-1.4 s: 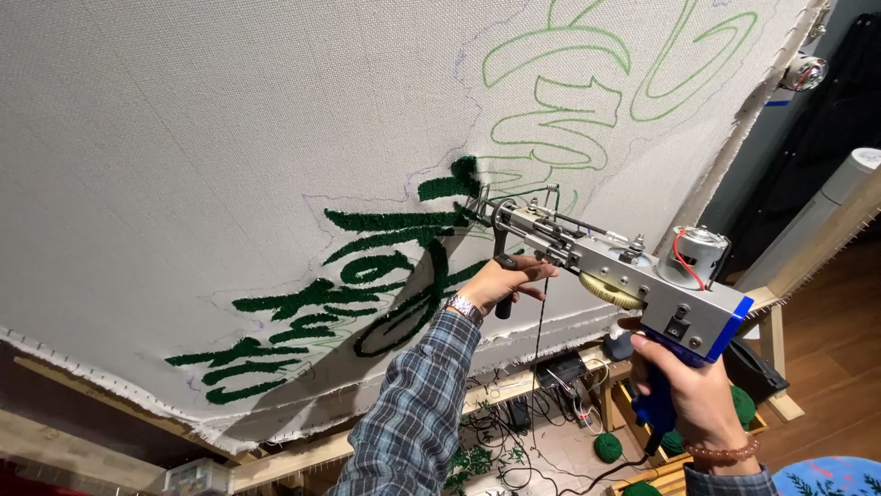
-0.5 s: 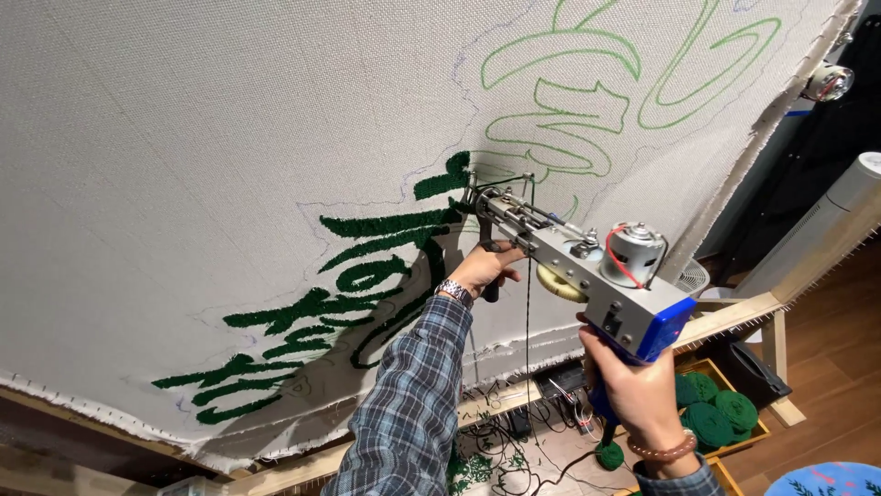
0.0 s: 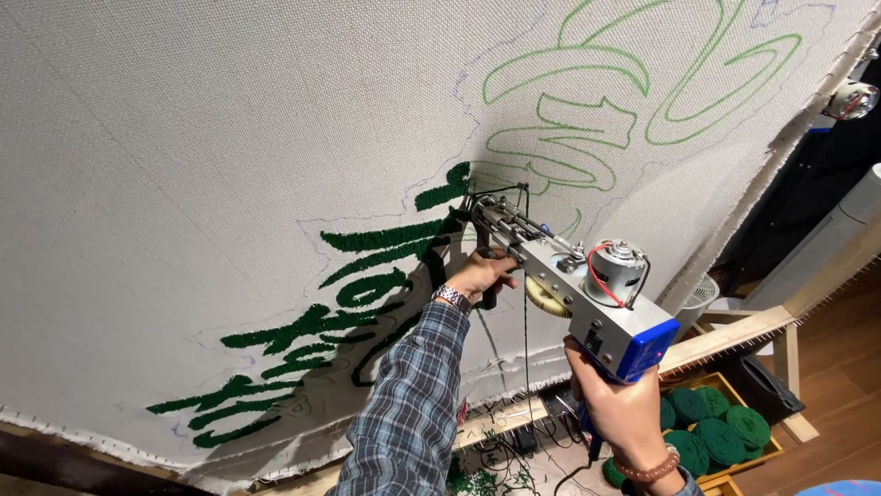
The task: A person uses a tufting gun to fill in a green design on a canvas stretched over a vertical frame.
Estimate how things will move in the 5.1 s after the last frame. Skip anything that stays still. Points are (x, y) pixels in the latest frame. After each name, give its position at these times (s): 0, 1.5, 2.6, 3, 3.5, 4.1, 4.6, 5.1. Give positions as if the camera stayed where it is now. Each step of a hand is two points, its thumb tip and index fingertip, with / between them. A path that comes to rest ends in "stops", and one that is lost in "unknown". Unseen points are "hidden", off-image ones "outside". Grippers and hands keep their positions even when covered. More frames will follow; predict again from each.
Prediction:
silver and blue tufting gun: (567, 285) (680, 334) (714, 358) (700, 353) (718, 354) (710, 351) (693, 350) (701, 353)
left hand: (515, 260)/(518, 275) (587, 311)/(589, 310) (517, 282)/(509, 280) (486, 233)/(482, 235) (476, 261)/(478, 267) (485, 237)/(487, 214) (473, 223)/(485, 177) (503, 233)/(479, 179)
right hand: (570, 356)/(596, 329) (698, 418)/(707, 423) (731, 443)/(745, 433) (718, 440)/(728, 443) (732, 444)/(744, 435) (727, 440)/(736, 440) (709, 439)/(723, 446) (717, 440)/(730, 443)

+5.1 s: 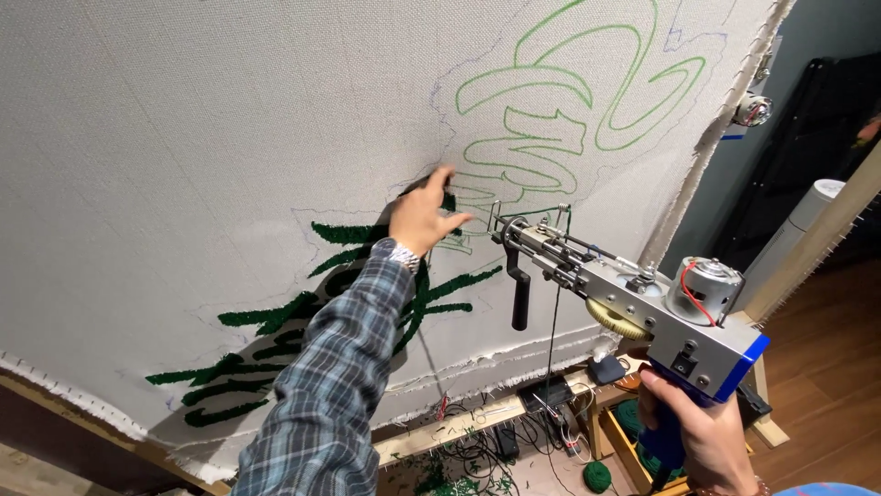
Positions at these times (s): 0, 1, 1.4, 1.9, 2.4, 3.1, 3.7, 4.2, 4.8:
silver and blue tufting gun: (629, 303) (616, 304) (610, 311) (617, 317) (604, 305) (594, 290) (572, 275) (546, 271) (526, 273)
left hand: (474, 218)/(453, 172) (438, 190)/(444, 182) (452, 206)/(444, 180) (465, 252)/(466, 237) (540, 299)/(542, 300) (533, 294)/(534, 293) (526, 275)/(524, 271) (501, 259)/(494, 275) (492, 252)/(480, 256)
right hand: (642, 373)/(653, 376) (631, 373)/(643, 369) (626, 379)/(629, 380) (633, 387)/(640, 388) (621, 372)/(632, 373) (608, 348)/(619, 352) (583, 330)/(583, 319) (552, 347)/(551, 333) (522, 332)/(539, 313)

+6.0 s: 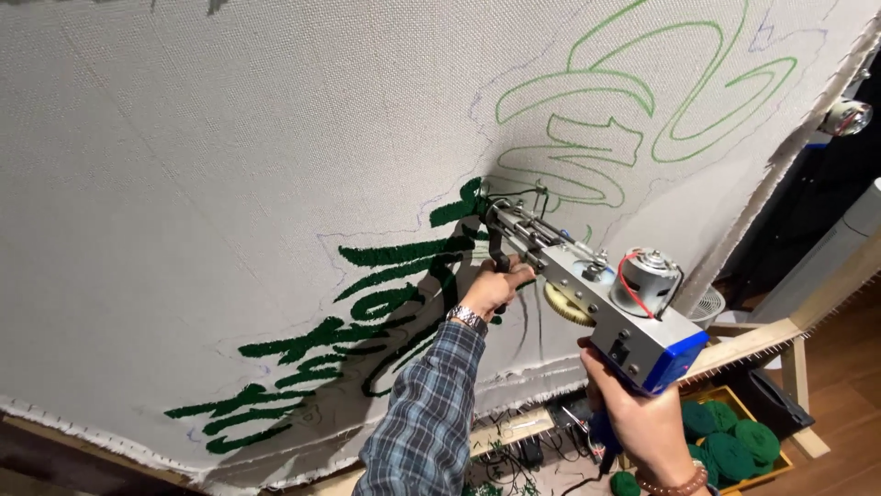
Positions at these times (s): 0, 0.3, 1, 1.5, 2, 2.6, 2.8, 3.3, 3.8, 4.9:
silver and blue tufting gun: (586, 295) (631, 313) (703, 358) (662, 352) (642, 333) (581, 306) (575, 302) (586, 288) (610, 302) (660, 348)
left hand: (532, 273)/(522, 259) (558, 287)/(535, 288) (599, 329)/(589, 310) (584, 338)/(588, 338) (577, 324)/(574, 316) (537, 289)/(530, 293) (528, 281)/(528, 283) (534, 270)/(533, 267) (549, 281)/(537, 262) (588, 330)/(593, 335)
right hand: (586, 363)/(595, 341) (641, 388)/(649, 390) (718, 447)/(734, 455) (676, 434)/(692, 439) (655, 409)/(674, 412) (583, 383)/(596, 358) (576, 370)/(591, 348) (583, 355)/(589, 344) (609, 372)/(616, 383) (684, 431)/(689, 444)

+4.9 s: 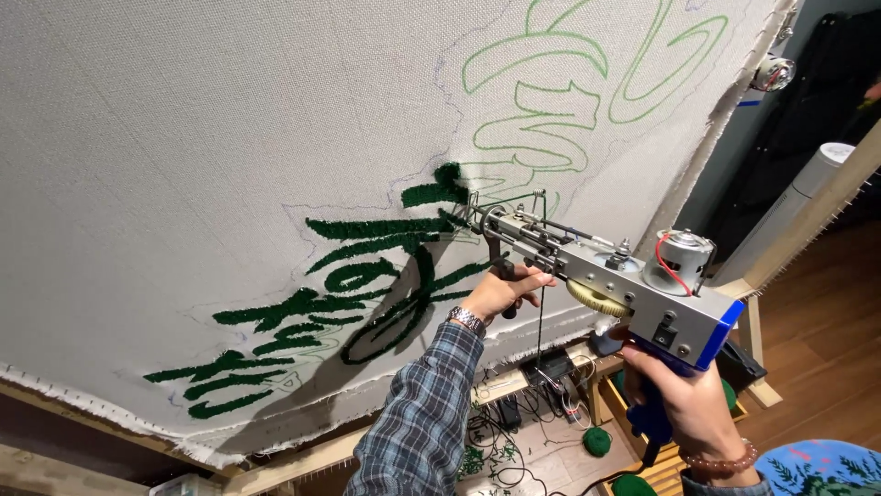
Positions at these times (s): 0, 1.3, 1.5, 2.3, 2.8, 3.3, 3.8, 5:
silver and blue tufting gun: (610, 285) (571, 251) (557, 245) (549, 242) (555, 240) (612, 258) (644, 283) (592, 268)
left hand: (548, 276)/(553, 283) (520, 245)/(523, 250) (511, 240)/(511, 245) (504, 227)/(506, 224) (507, 228)/(505, 232) (539, 247)/(548, 256) (563, 264)/(569, 273) (536, 263)/(537, 263)
right hand: (627, 352)/(632, 363) (577, 305)/(581, 313) (560, 300)/(568, 286) (550, 292)/(564, 272) (558, 295)/(560, 281) (627, 322)/(630, 325) (659, 356)/(663, 363) (602, 332)/(613, 347)

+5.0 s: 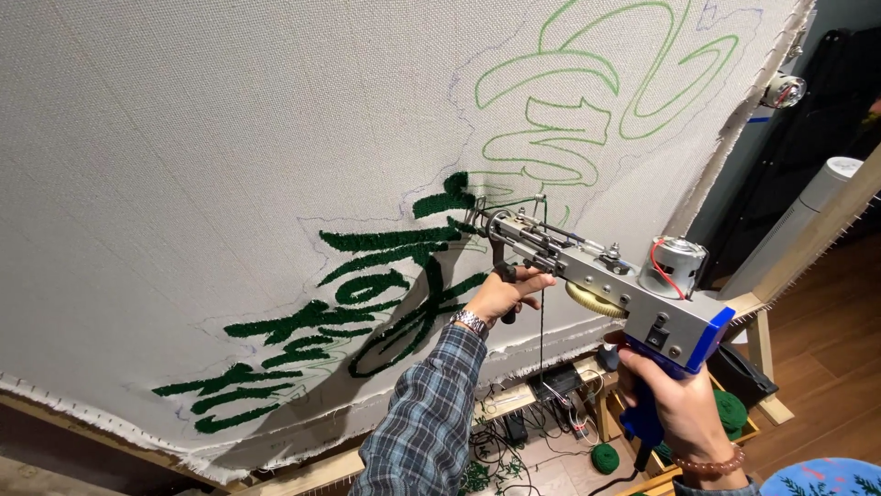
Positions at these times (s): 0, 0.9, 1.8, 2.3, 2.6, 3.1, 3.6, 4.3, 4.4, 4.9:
silver and blue tufting gun: (608, 287) (558, 260) (595, 269) (663, 297) (641, 302) (624, 295) (611, 283) (545, 265) (557, 260) (557, 251)
left hand: (550, 280)/(550, 280) (514, 247)/(510, 250) (543, 264)/(522, 263) (583, 292)/(583, 289) (568, 288)/(571, 296) (557, 289)/(561, 292) (552, 281)/(553, 281) (506, 247)/(507, 246) (510, 247)/(503, 244) (512, 239)/(507, 237)
right hand: (621, 352)/(633, 368) (559, 319)/(565, 318) (603, 337)/(603, 339) (681, 367)/(690, 371) (661, 375)/(671, 391) (643, 362)/(650, 365) (628, 348)/(636, 351) (557, 330)/(568, 302) (565, 317)/(557, 309) (562, 309)/(560, 319)

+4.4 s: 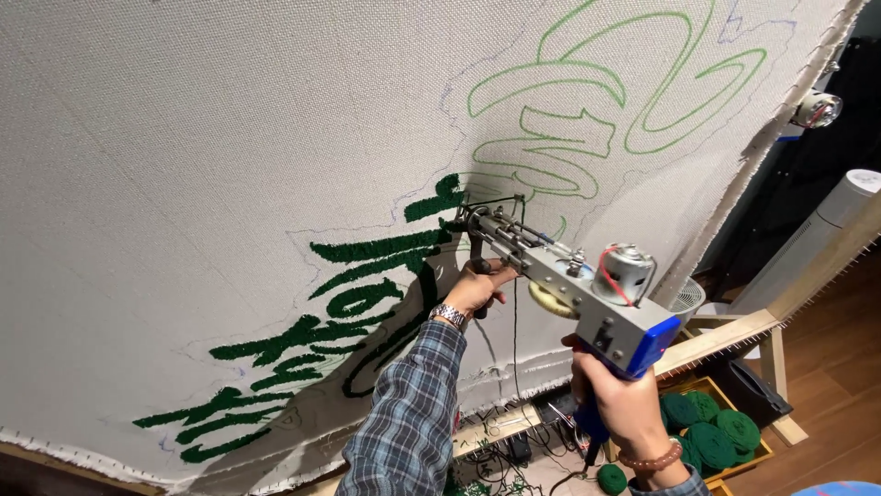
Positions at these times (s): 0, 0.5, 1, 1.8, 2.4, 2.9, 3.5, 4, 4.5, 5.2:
silver and blue tufting gun: (569, 288) (570, 279) (574, 268) (675, 327) (721, 347) (728, 343) (725, 342) (729, 346) (741, 356) (731, 362)
left hand: (517, 271)/(509, 265) (520, 264)/(514, 260) (520, 253)/(518, 253) (578, 297)/(577, 309) (483, 246)/(473, 236) (479, 237)/(471, 233) (478, 251)/(474, 248) (472, 238)/(478, 239) (511, 291)/(517, 284) (463, 233)/(477, 187)
right hand: (578, 355)/(569, 346) (576, 348)/(574, 359) (578, 338)/(576, 343) (701, 415)/(702, 415) (738, 436)/(750, 444) (745, 437)/(754, 435) (742, 438)/(752, 445) (749, 446)/(762, 460) (760, 463)/(768, 463) (755, 469)/(759, 456)

